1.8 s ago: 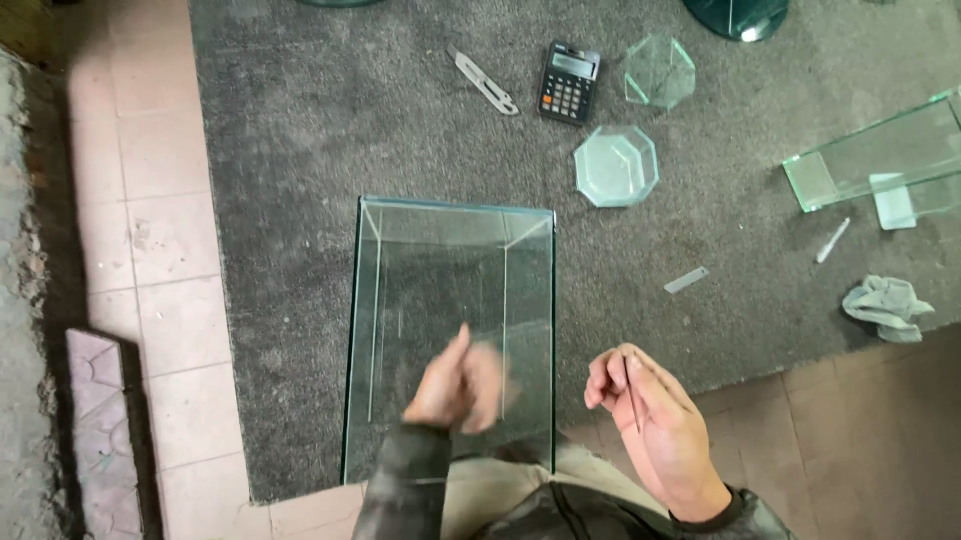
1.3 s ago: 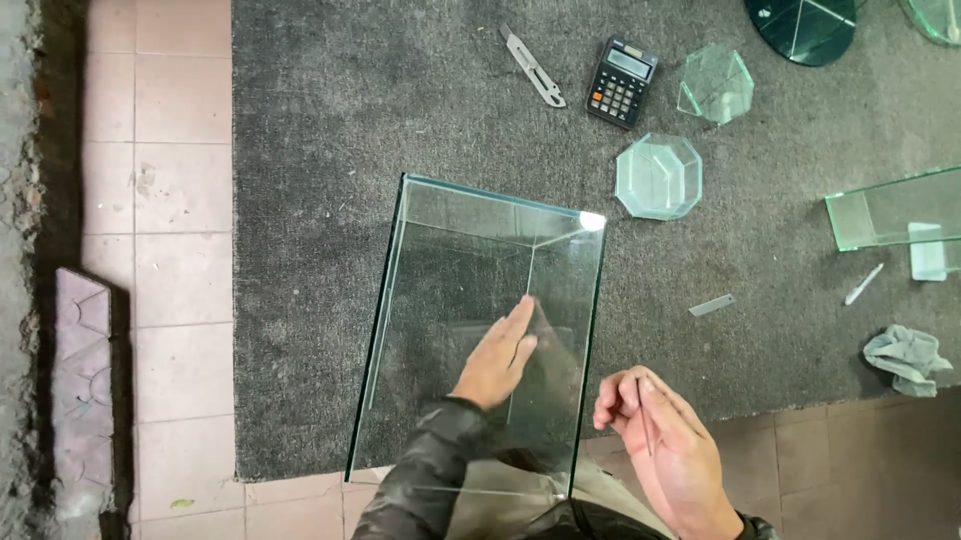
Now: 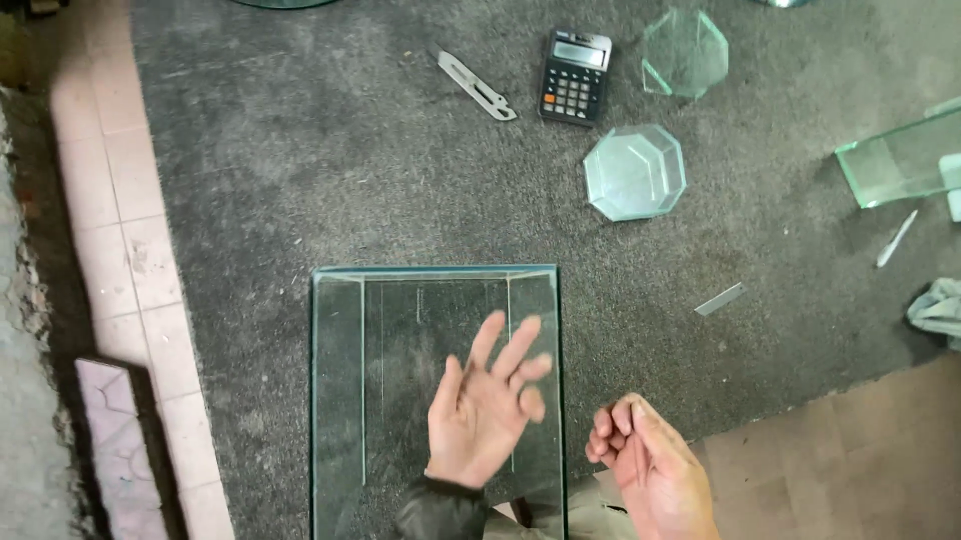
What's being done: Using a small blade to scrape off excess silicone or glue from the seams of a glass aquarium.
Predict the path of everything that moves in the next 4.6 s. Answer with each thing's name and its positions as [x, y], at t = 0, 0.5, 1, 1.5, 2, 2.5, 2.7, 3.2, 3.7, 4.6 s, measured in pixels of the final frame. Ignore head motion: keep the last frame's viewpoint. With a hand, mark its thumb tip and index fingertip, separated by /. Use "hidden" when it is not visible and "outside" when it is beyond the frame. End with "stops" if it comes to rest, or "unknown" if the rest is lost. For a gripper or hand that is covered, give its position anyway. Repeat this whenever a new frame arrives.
rectangular glass aquarium: [437, 408] [437, 408] [437, 408] [437, 408] [434, 398] [414, 419] [441, 426] [478, 441] stops
small thin metal blade: [634, 435] [615, 390] [568, 412] [521, 435] [583, 486] [647, 537] [678, 493] [517, 460] [393, 393] [360, 398]
right hand: [638, 407]/[622, 432] [622, 360]/[587, 382] [459, 522]/[448, 487] [536, 405]/[517, 447] [643, 394]/[631, 331] [628, 520]/[574, 503] [688, 442]/[680, 476] [519, 440]/[510, 443] [392, 368]/[388, 388] [373, 380]/[359, 350]

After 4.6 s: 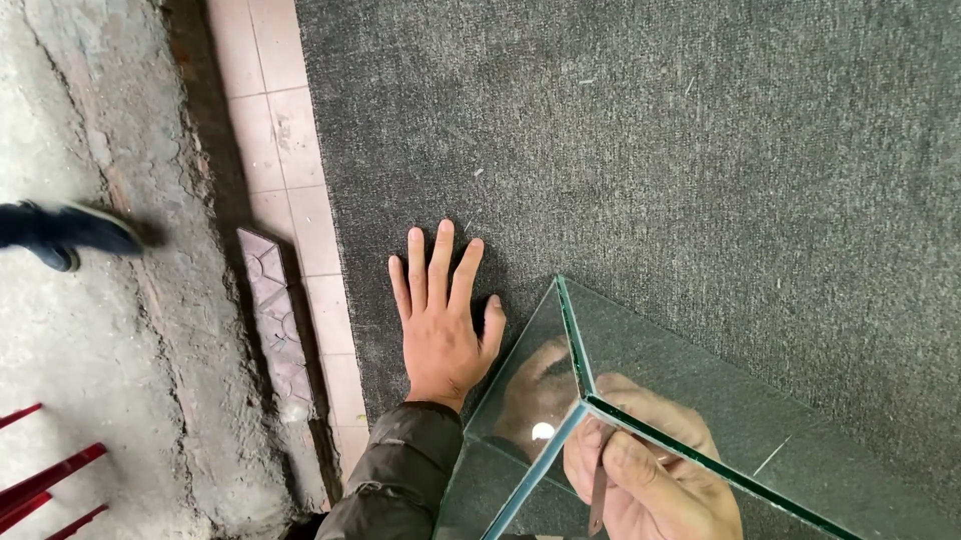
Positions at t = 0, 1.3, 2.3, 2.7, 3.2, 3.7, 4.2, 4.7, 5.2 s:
small thin metal blade: [599, 483] [608, 481] [622, 481] [611, 471] [607, 470] [613, 450] [618, 450] [593, 464] [580, 490]
right hand: [614, 450]/[598, 400] [620, 444]/[599, 445] [628, 450]/[606, 473] [619, 439]/[598, 396] [612, 435]/[593, 418] [606, 418]/[606, 441] [619, 421]/[605, 437] [595, 433]/[569, 453] [605, 447]/[585, 410]

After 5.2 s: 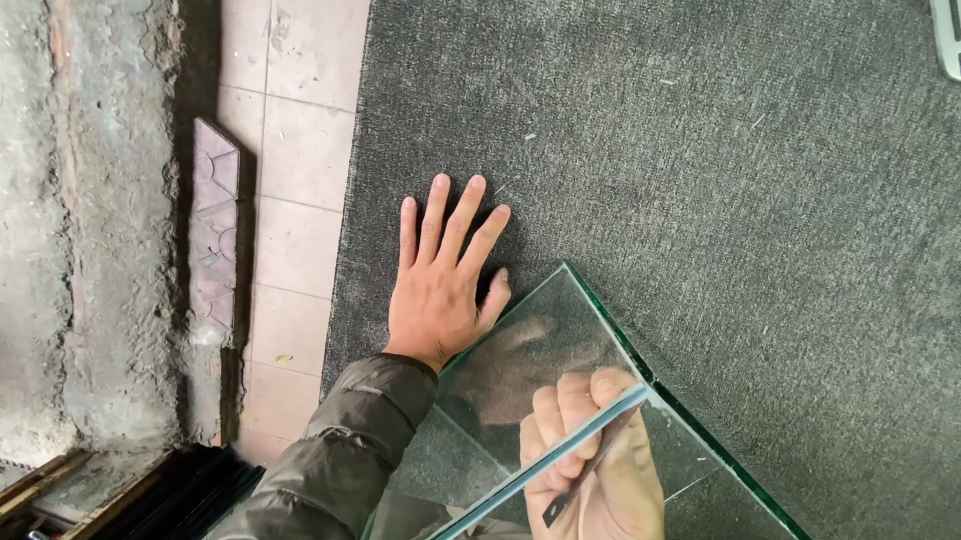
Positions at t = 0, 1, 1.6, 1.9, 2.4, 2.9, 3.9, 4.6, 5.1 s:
small thin metal blade: [581, 477] [588, 467] [583, 462] [593, 460] [591, 463] [631, 465] stops
right hand: [619, 440]/[600, 400] [615, 410]/[607, 382] [597, 410]/[587, 405] [619, 416]/[606, 396] [613, 418]/[599, 387] [641, 432]/[631, 430] [647, 444]/[654, 423] [640, 441]/[641, 423] [641, 421]/[628, 460]

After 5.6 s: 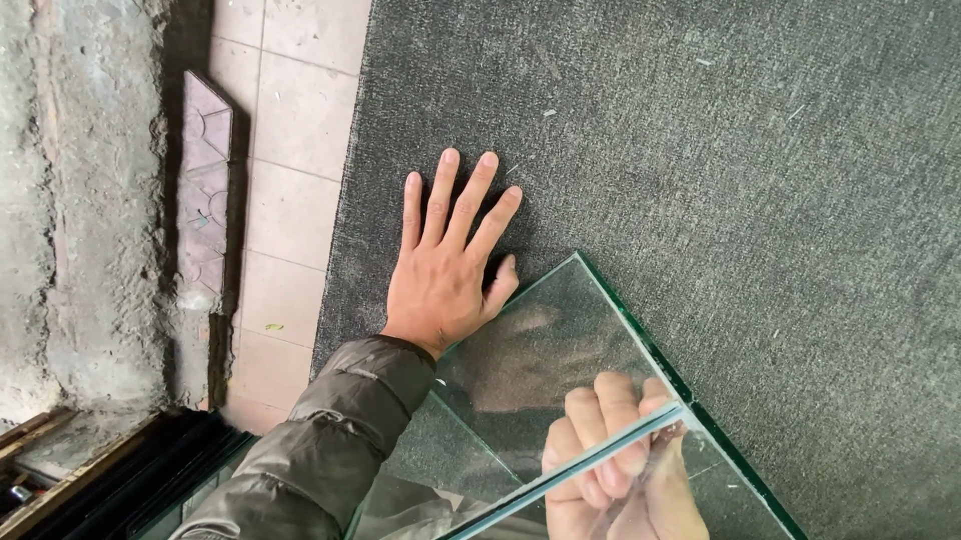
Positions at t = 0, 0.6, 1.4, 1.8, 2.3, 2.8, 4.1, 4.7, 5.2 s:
small thin metal blade: [631, 480] [617, 465] [615, 470] [608, 466] [608, 465] [599, 461] [622, 483] [659, 482] [587, 440]
right hand: [668, 430]/[651, 413] [637, 415]/[635, 402] [655, 411]/[646, 407] [640, 421]/[642, 407] [639, 420]/[641, 398] [644, 413]/[645, 410] [672, 414]/[669, 448] [674, 427]/[660, 410] [651, 438]/[658, 408]

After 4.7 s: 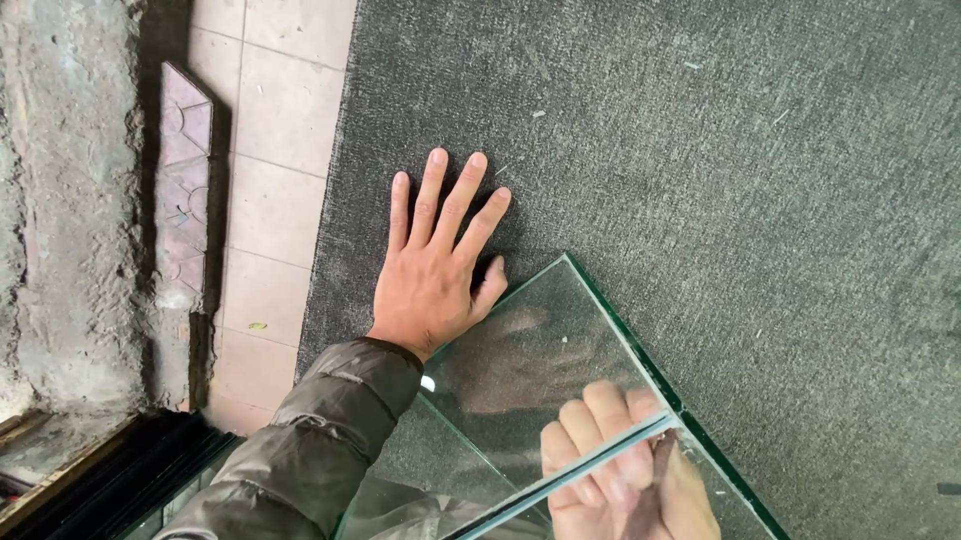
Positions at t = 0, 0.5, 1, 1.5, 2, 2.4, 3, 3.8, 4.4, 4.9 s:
small thin metal blade: [646, 488] [575, 446] [580, 436] [672, 478] [710, 477] [705, 487] [714, 481] [708, 480] [693, 477] [701, 481]
right hand: [660, 432]/[647, 415] [638, 444]/[645, 414] [652, 446]/[661, 440] [648, 418]/[633, 416] [697, 450]/[709, 479] [685, 463]/[702, 482] [674, 447]/[705, 475] [679, 451]/[704, 487] [672, 436]/[681, 498] [669, 445]/[679, 488]

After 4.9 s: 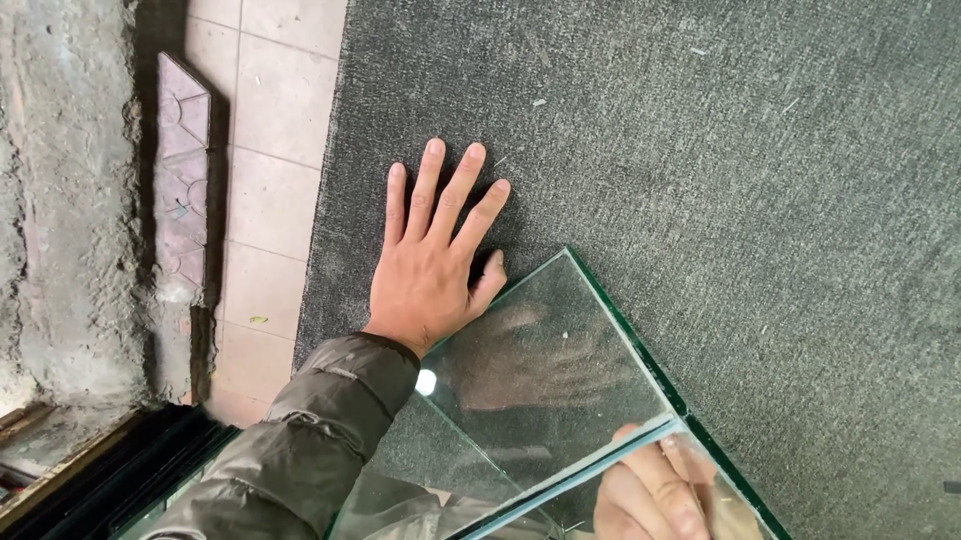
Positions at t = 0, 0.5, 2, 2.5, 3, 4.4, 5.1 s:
small thin metal blade: [700, 483] hidden [627, 494] [622, 493] [629, 494] [632, 491] [624, 487]
right hand: [667, 446]/[678, 490] [622, 460]/[600, 484] [597, 469]/[623, 480] [578, 457]/[607, 471] [581, 475]/[626, 489] [593, 476]/[623, 476] [584, 475]/[621, 472]

